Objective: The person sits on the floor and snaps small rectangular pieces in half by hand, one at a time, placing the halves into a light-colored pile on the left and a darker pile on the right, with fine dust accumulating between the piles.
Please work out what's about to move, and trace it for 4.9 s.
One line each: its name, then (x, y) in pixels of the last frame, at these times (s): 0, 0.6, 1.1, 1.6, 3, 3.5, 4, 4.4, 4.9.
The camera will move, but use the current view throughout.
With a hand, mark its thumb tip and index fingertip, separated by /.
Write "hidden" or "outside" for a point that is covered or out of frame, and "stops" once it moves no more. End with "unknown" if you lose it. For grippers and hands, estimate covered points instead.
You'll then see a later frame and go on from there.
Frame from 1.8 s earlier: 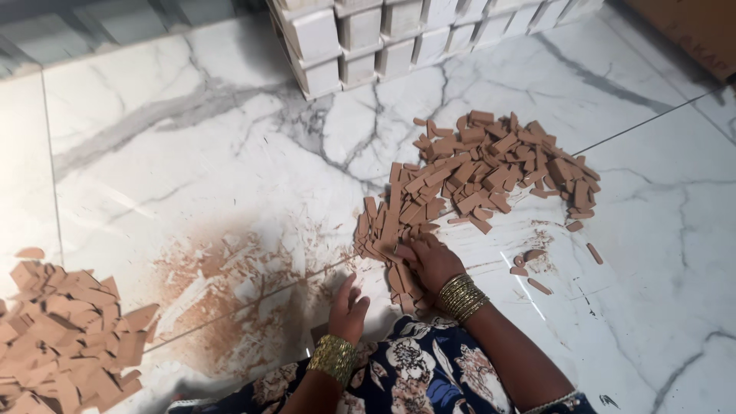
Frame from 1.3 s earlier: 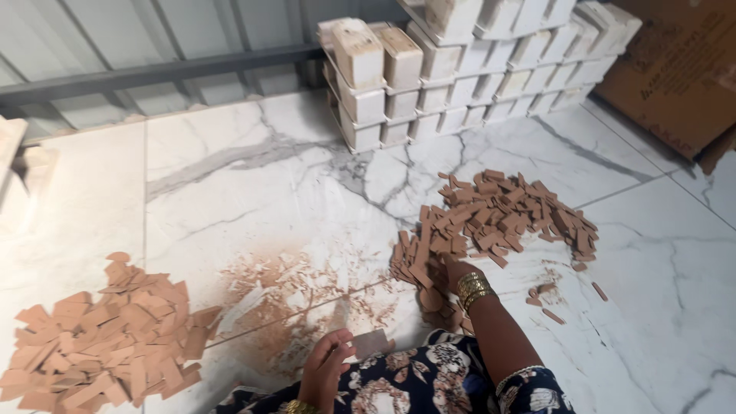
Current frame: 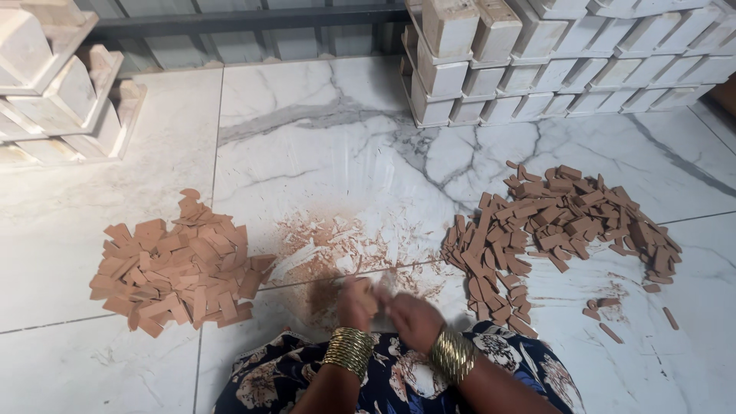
small folded sandpaper: (383, 289) (379, 286) (366, 304) (379, 284) (374, 297) (381, 283) (364, 300) (358, 308) (368, 286)
left hand: (347, 272)/(367, 274) (357, 274)/(374, 285) (335, 271)/(364, 284) (343, 269)/(356, 269) (341, 281)/(376, 289) (360, 281)/(369, 274) (340, 280)/(363, 279) (328, 278)/(360, 277) (333, 277)/(367, 277)
right hand: (390, 303)/(377, 281) (389, 309)/(377, 289) (384, 309)/(370, 292) (385, 302)/(374, 291) (380, 309)/(368, 288) (396, 289)/(387, 279) (382, 310)/(372, 290) (379, 320)/(368, 301) (383, 308)/(376, 303)

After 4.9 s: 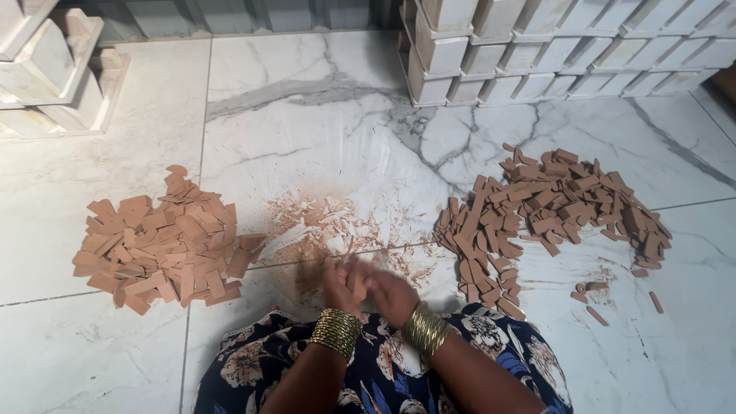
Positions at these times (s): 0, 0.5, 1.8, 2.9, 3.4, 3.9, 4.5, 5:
small folded sandpaper: (359, 267) (362, 263) (345, 288) (355, 273) (364, 258) (353, 283) (358, 262) (364, 263)
left hand: (324, 257)/(358, 258) (325, 263)/(359, 265) (320, 261)/(351, 262) (352, 255)/(364, 263) (349, 270)/(363, 269) (328, 262)/(362, 264) (332, 264)/(359, 263) (335, 265)/(363, 264)
right hand: (373, 289)/(367, 284) (369, 287)/(360, 269) (362, 298)/(353, 282) (366, 286)/(363, 279) (371, 283)/(364, 265) (369, 295)/(358, 276) stops

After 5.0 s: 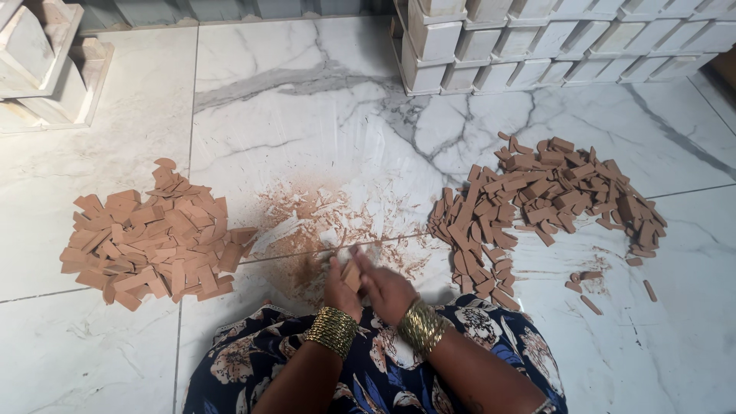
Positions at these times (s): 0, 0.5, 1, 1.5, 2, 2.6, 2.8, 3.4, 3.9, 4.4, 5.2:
small rectangular terracotta piece: (352, 276) (346, 264) (349, 277) (353, 274) (350, 268) (358, 273) (357, 271) (338, 269) (327, 268) (357, 268) (358, 272)
small folded sandpaper: (358, 255) (340, 278) (351, 261) (357, 256) (349, 274) (361, 256) (369, 249) (337, 274) (347, 261) (365, 252) (368, 258)
left hand: (329, 257)/(358, 255) (327, 260)/(344, 262) (338, 261)/(353, 253) (331, 257)/(347, 257) (328, 257)/(351, 259) (348, 256)/(358, 259) (350, 259)/(347, 258) (322, 263)/(327, 258) (332, 249)/(330, 245) (343, 258)/(344, 260) (344, 256)/(352, 257)
right hand: (360, 284)/(356, 266) (356, 291)/(347, 269) (359, 284)/(352, 271) (363, 281)/(356, 260) (362, 285)/(354, 274) (365, 278)/(362, 260) (375, 266)/(373, 240) (352, 293)/(345, 266) (362, 278)/(359, 249) (378, 275)/(366, 244) (375, 276)/(369, 249)

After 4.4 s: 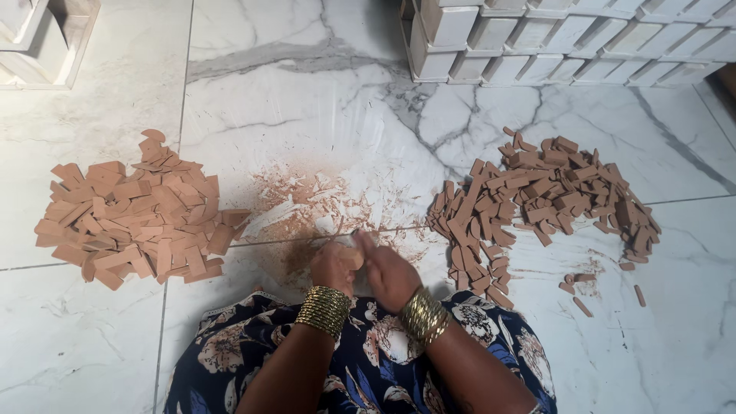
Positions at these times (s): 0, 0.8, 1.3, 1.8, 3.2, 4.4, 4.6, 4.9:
small rectangular terracotta piece: (351, 256) (351, 260) (352, 260) (352, 260) (352, 271) (353, 267) (347, 264) (360, 263)
left hand: (337, 246)/(338, 247) (338, 243)/(346, 245) (334, 243)/(342, 244) (339, 246)/(345, 248) (326, 238)/(352, 241) (322, 239)/(357, 245) (312, 237)/(344, 246) (340, 244)/(358, 241)
right hand: (373, 265)/(363, 232) (371, 266)/(366, 238) (365, 267)/(358, 237) (370, 261)/(369, 232) (363, 266)/(353, 245) (366, 257)/(363, 232) (368, 267)/(364, 239) (372, 254)/(369, 228)

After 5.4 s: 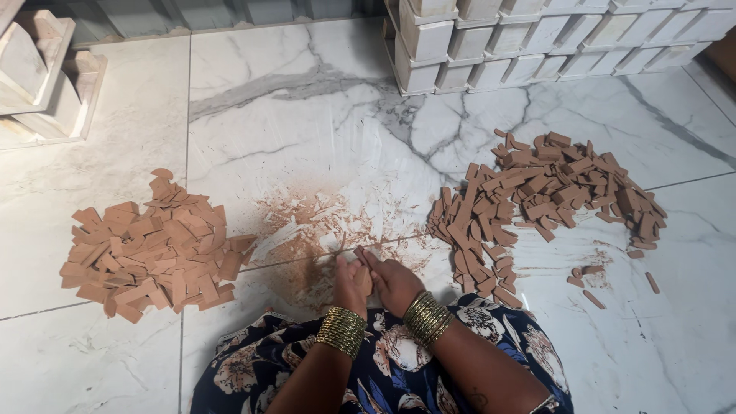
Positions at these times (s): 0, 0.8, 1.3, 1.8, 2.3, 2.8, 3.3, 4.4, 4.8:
small rectangular terracotta piece: (362, 277) (359, 279) (346, 267) (340, 265) (359, 268) (348, 277) (341, 258) (356, 280) (349, 270)
small folded sandpaper: (361, 255) (359, 254) (339, 276) (337, 280) (357, 263) (359, 269) (340, 278) (351, 267) (343, 275)
left hand: (332, 255)/(359, 253) (327, 260)/(359, 261) (311, 261)/(340, 258) (311, 256)/(338, 255) (346, 260)/(358, 260) (330, 257)/(354, 259) (323, 256)/(348, 256) (337, 252)/(351, 258) (326, 259)/(339, 260)
right hand: (372, 275)/(360, 254) (367, 275)/(358, 255) (361, 293)/(349, 273) (356, 295)/(353, 288) (367, 283)/(362, 269) (373, 286)/(363, 266) (355, 296)/(345, 270) (365, 284)/(363, 280) (357, 286)/(350, 259)

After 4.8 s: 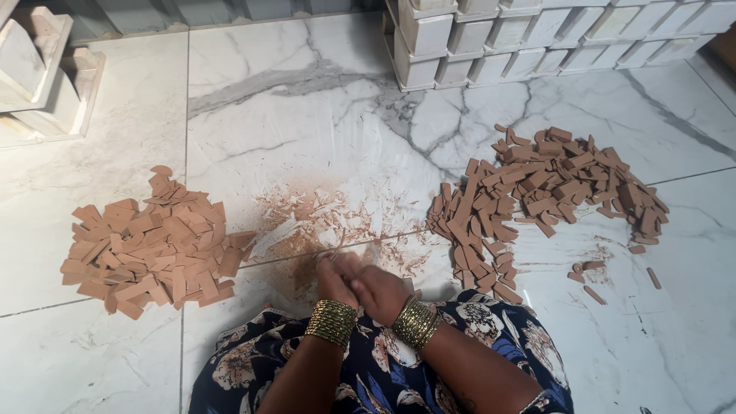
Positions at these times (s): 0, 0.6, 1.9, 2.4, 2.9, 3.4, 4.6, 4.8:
small folded sandpaper: (343, 271) (333, 277) (345, 261) (363, 253) (342, 275) (342, 275) (358, 265) (346, 284)
right hand: (357, 282)/(349, 255) (350, 294)/(341, 266) (362, 281)/(359, 267) (369, 273)/(369, 244) (355, 292)/(347, 265) (352, 287)/(346, 266) (364, 294)/(354, 262) (359, 299)/(347, 271)

